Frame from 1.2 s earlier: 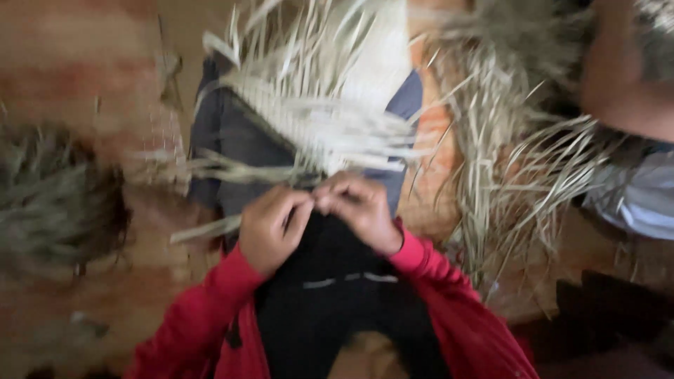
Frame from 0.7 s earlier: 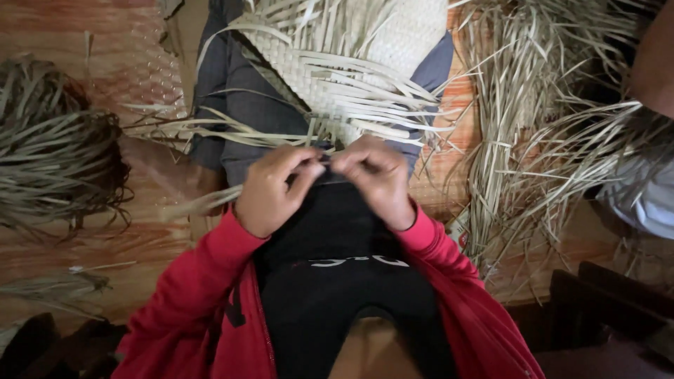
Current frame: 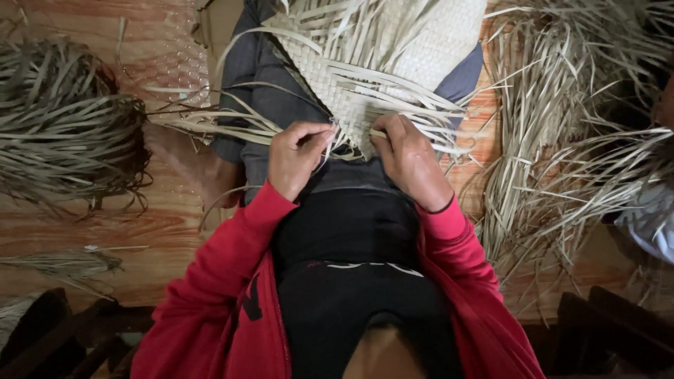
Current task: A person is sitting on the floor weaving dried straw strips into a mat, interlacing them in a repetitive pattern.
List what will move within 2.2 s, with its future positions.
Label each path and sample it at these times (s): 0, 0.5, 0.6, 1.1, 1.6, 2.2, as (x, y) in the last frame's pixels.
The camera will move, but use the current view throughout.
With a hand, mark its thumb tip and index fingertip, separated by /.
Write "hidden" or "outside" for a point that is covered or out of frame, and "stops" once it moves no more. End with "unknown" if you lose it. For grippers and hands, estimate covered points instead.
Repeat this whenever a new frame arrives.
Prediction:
left hand: (331, 134)/(329, 128) (331, 143)/(331, 136) (332, 140)/(332, 134) (334, 139)/(333, 134) (340, 141)/(330, 131) (344, 145)/(334, 140)
right hand: (371, 137)/(374, 125) (372, 146)/(378, 139) (373, 147)/(377, 139) (372, 147)/(377, 138) (370, 149)/(376, 144) (366, 148)/(375, 144)

